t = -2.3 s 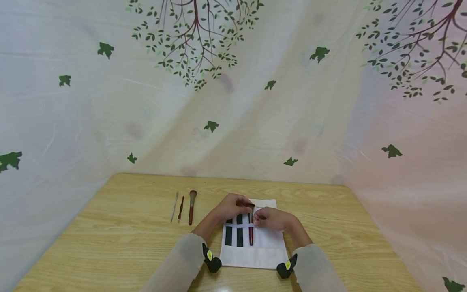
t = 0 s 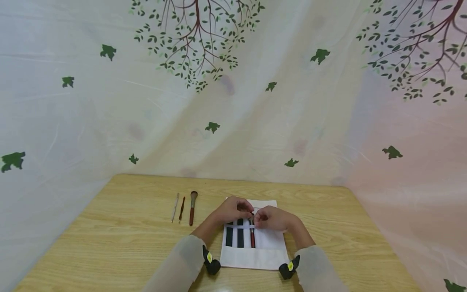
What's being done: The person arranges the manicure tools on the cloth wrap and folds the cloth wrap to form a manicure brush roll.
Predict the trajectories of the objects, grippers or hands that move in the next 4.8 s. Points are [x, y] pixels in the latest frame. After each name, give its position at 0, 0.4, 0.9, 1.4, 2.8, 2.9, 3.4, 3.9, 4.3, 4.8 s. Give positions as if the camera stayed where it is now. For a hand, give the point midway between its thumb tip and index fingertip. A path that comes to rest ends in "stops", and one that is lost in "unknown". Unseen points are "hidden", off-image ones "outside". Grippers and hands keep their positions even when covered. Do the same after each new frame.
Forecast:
red-handled dusting brush: [193, 208] [193, 208] [193, 208] [193, 208] [193, 208] [193, 208] [196, 208] [199, 208] [207, 201] [224, 197]
left hand: [253, 213] [254, 213] [254, 214] [254, 211] [195, 195] [194, 198] [198, 202] [205, 202] [212, 194] [228, 190]

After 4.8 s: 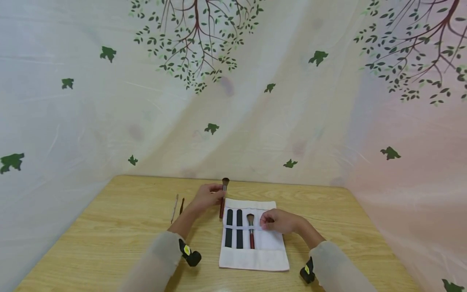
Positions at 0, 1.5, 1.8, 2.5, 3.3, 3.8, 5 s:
red-handled dusting brush: [223, 198] [256, 206] [256, 207] [257, 213] [257, 217] [258, 219] [259, 230]
left hand: [227, 191] [256, 195] [257, 197] [259, 201] [259, 203] [259, 204] [261, 210]

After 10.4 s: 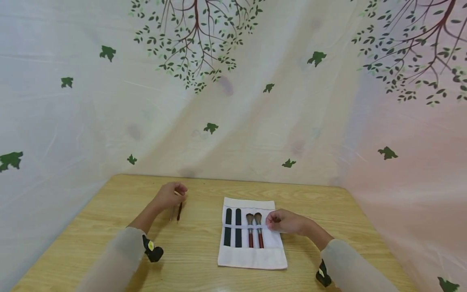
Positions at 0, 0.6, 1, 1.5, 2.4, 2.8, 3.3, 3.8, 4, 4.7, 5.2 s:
thin dark red manicure tool: [180, 209] [183, 208] [187, 207] [201, 205] [240, 201] [256, 203] [262, 207] stops
left hand: [187, 195] [192, 203] [196, 199] [209, 195] [242, 191] [257, 193] [263, 196] stops

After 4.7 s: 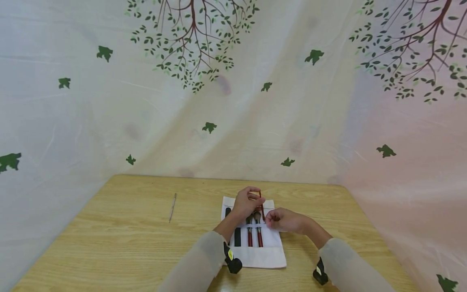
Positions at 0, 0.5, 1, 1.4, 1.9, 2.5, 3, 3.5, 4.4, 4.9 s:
thin dark red manicure tool: [262, 207] [262, 207] [263, 212] [263, 214] [264, 220] [265, 225] [265, 230] stops
left hand: [263, 195] [263, 196] [265, 200] [264, 201] [264, 205] [264, 210] [265, 215] stops

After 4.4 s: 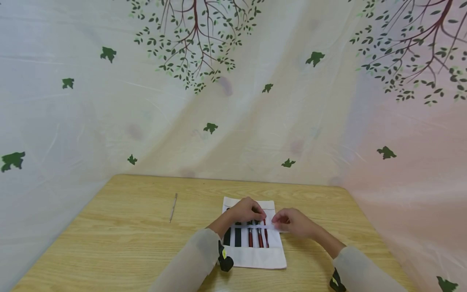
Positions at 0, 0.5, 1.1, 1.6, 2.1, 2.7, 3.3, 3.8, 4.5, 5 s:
silver metal cuticle pusher: [174, 208] [174, 208] [174, 208] [174, 208] [174, 208] [174, 208] [174, 208] [177, 204] [182, 198] [184, 190]
left hand: [266, 217] [266, 217] [266, 217] [266, 214] [246, 200] [206, 193] [180, 196] [180, 199] [185, 195] [193, 188]

